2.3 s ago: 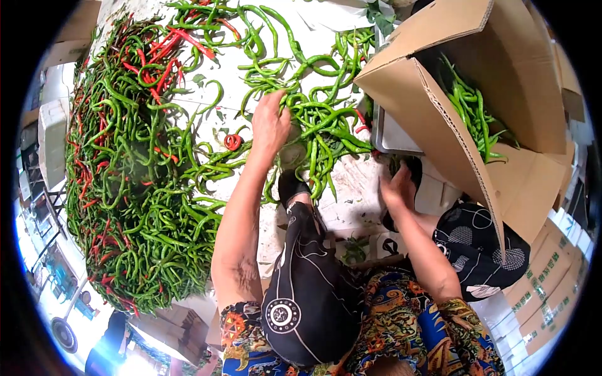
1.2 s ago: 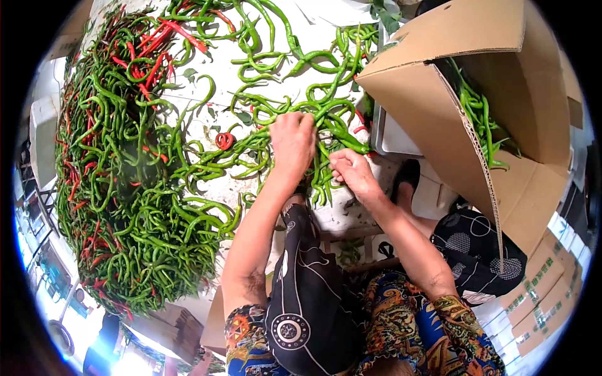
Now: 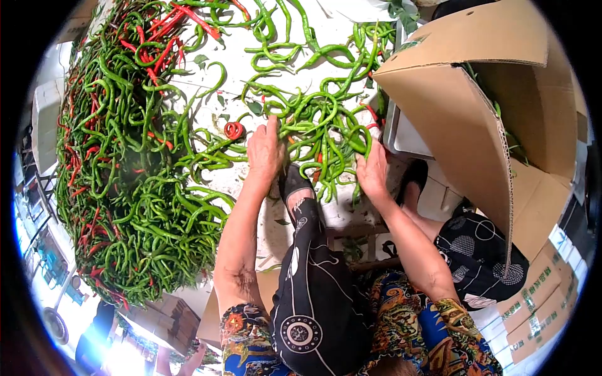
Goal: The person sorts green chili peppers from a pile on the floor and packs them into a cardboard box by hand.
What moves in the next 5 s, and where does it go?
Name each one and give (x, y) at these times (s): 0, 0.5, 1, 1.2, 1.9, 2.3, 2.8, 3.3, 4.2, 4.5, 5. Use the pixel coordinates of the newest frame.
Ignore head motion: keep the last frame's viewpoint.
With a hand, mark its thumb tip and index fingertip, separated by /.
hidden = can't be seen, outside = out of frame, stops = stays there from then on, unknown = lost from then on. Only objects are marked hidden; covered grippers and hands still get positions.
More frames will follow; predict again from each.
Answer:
bunch of curly green chilies: (320, 132) (318, 131) (321, 133) (322, 139) (328, 124) (287, 94) hidden hidden hidden hidden hidden
small bunch of green chilies: (356, 52) (356, 52) (356, 52) (356, 52) (356, 52) (356, 52) (356, 52) (345, 54) (311, 129) (301, 138) (301, 138)
slender red chili: hidden hidden hidden hidden hidden hidden hidden hidden (366, 156) (349, 163) (356, 140)
left hand: (280, 144)/(274, 118) (273, 136)/(266, 126) (327, 152)/(326, 147) (291, 152)/(287, 137) (338, 152)/(312, 119) (308, 138)/(281, 99) unknown
right hand: (359, 155)/(369, 139) (361, 153)/(359, 144) (344, 179)/(344, 175) (373, 152)/(370, 152) (341, 137)/(331, 139) (365, 163)/(357, 149) (360, 171)/(361, 163) (380, 173)/(396, 159) (375, 153)/(378, 150) (343, 183)/(350, 169) (354, 152)/(355, 146)

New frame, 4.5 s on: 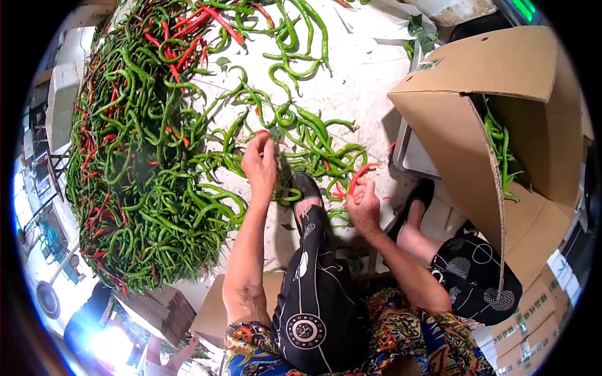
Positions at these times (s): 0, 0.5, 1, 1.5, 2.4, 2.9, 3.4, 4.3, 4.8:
small bunch of green chilies: (322, 150) (322, 150) (322, 150) (322, 150) (322, 150) (322, 150) (322, 150) (332, 156) (331, 158)
short stubby green chili: hidden (277, 129) (278, 159) (288, 168) (293, 173) (300, 205) (367, 162) hidden hidden
long thick green chili: (312, 120) (312, 120) (329, 108) (352, 125) (342, 151) (305, 181) (398, 169) hidden hidden
slender red chili: (358, 176) (366, 154) (362, 181) stops
left hand: (269, 141)/(267, 137) (268, 126)/(269, 120) (273, 160)/(279, 147) (284, 165)/(293, 145) (287, 173)/(297, 146) (292, 199)/(303, 153) (383, 194)/(391, 106) (317, 149)/(305, 139) (305, 164)/(292, 154)
right hand: (351, 195)/(359, 183) (363, 166)/(365, 161) (330, 126)/(333, 123) (361, 142)/(353, 135) (354, 167)/(335, 157) (328, 189)/(316, 187) (378, 210)/(371, 161) (410, 270)/(409, 264) (371, 182)/(385, 170)

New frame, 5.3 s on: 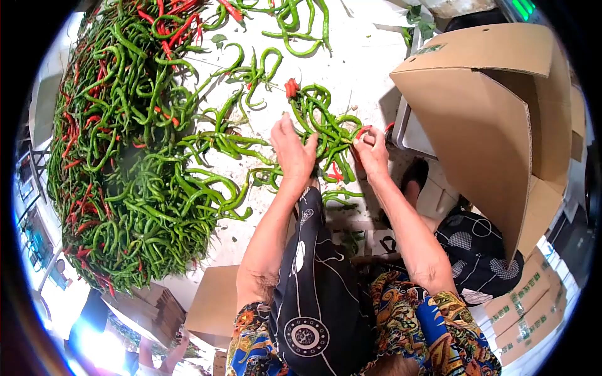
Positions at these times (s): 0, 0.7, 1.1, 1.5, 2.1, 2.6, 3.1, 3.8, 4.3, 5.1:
small bunch of green chilies: (325, 127) (332, 117) outside hidden hidden hidden hidden hidden hidden hidden
coiled red chili: (292, 89) (324, 85) hidden hidden hidden hidden hidden hidden hidden hidden
handful of small chili scraps: hidden (351, 190) (351, 190) (351, 190) (330, 154) (334, 129) (339, 120) hidden hidden hidden
left hand: (313, 136)/(287, 114) (330, 124)/(321, 104) outside outside (277, 201)/(278, 198) (306, 156)/(304, 113) (330, 146)/(331, 124) (346, 50)/(326, 24) (195, 263)/(190, 261) (174, 254)/(176, 251)
right hand: (358, 141)/(370, 130) (349, 124)/(329, 123) (374, 145)/(365, 140) (368, 165)/(368, 161) (335, 186)/(326, 175) (355, 161)/(373, 125) (340, 148)/(331, 139) (368, 160)/(366, 150) (344, 170)/(343, 158) (306, 188)/(306, 179)

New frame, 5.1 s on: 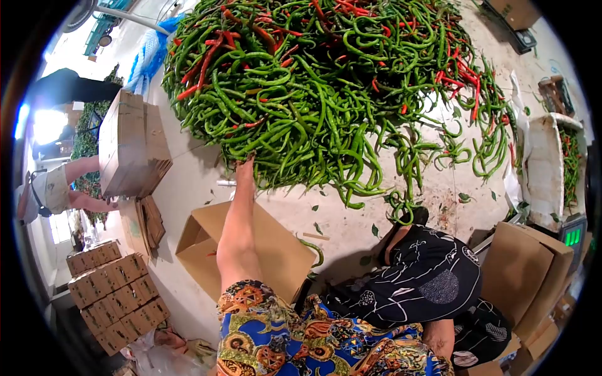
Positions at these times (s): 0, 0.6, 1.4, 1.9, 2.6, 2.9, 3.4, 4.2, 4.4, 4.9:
large tangle of green chilies: (325, 150) (320, 151) (340, 165) (366, 159) (461, 144) (529, 282) stops
handful of long curved green chilies: hidden hidden hidden hidden hidden hidden (483, 149) (484, 151) (517, 145) (532, 238)
left hand: (252, 155)/(249, 156) (275, 156)/(276, 156) (286, 205)/(285, 202) (332, 157)/(337, 156) (442, 187)/(429, 168) (448, 219)/(448, 199) (484, 156)/(483, 121) (480, 159)/(479, 135) (520, 162)/(513, 126) (541, 273)/(552, 223)
right hand: (419, 233)/(419, 228) (415, 229)/(415, 225) (426, 214)/(424, 211) (400, 166)/(400, 158) (442, 177)/(433, 169) (477, 207)/(470, 208) (469, 202)/(465, 202) (472, 207)/(476, 202) (479, 221)/(478, 214) (502, 277)/(503, 264)

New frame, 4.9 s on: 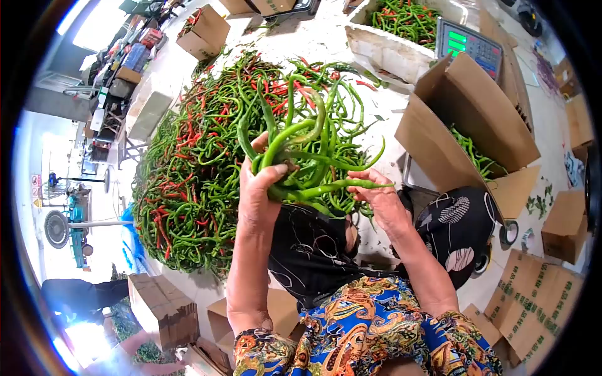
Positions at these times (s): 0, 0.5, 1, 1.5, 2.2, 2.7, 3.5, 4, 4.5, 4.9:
handful of long curved green chilies: (299, 150) (354, 188) (364, 188) (374, 203) (375, 205) (380, 212) (379, 218) (369, 214) (378, 203) (379, 208)
left hand: (280, 167)/(275, 133) (328, 198)/(334, 174) (341, 202)/(344, 174) (353, 210)/(359, 173) (358, 196)/(359, 182) (371, 202)/(371, 186) (362, 191)/(368, 181) (344, 182)/(366, 179) (375, 202)/(378, 189) (350, 183)/(363, 179)
right hand: (354, 183)/(350, 175) (391, 240)/(377, 188) (390, 193)/(381, 177) (400, 181)/(391, 189) (388, 193)/(384, 186) (382, 205)/(380, 207) (385, 222)/(376, 209) (360, 229)/(364, 197) (381, 205)/(378, 186) (397, 198)/(390, 188)

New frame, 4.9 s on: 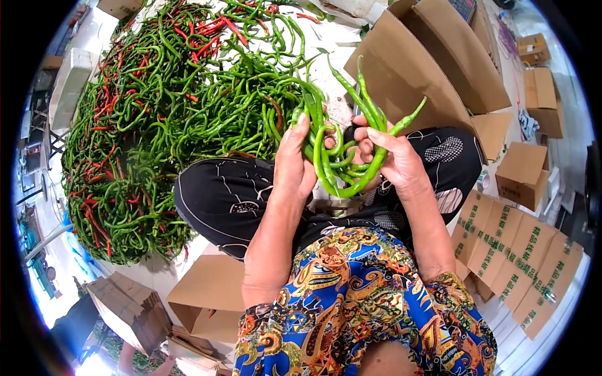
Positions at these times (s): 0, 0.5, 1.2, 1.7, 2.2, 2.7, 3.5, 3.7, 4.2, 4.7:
handful of long curved green chilies: (346, 146) (339, 149) (346, 150) (447, 68) (506, 86) (475, 100) (431, 89) stops
single slender green chili: hidden hidden hidden hidden (442, 95) (442, 95) (457, 83) (466, 40) hidden hidden
left hand: (307, 116)/(322, 110) (299, 117)/(312, 104) (300, 113)/(319, 102) outside (455, 41)/(450, 40) (380, 43)/(376, 38) (433, 73)/(427, 64) (436, 21)/(426, 6) (315, 72)/(306, 68) (287, 158)/(285, 154)
right hand: (372, 132)/(358, 121) (373, 154)/(358, 122) (393, 143)/(382, 121) (540, 92)/(528, 50) (543, 91)/(533, 66) (514, 84)/(505, 76) (486, 76)/(478, 65) (484, 82)/(478, 76) (482, 98)/(480, 88) (388, 200)/(383, 189)

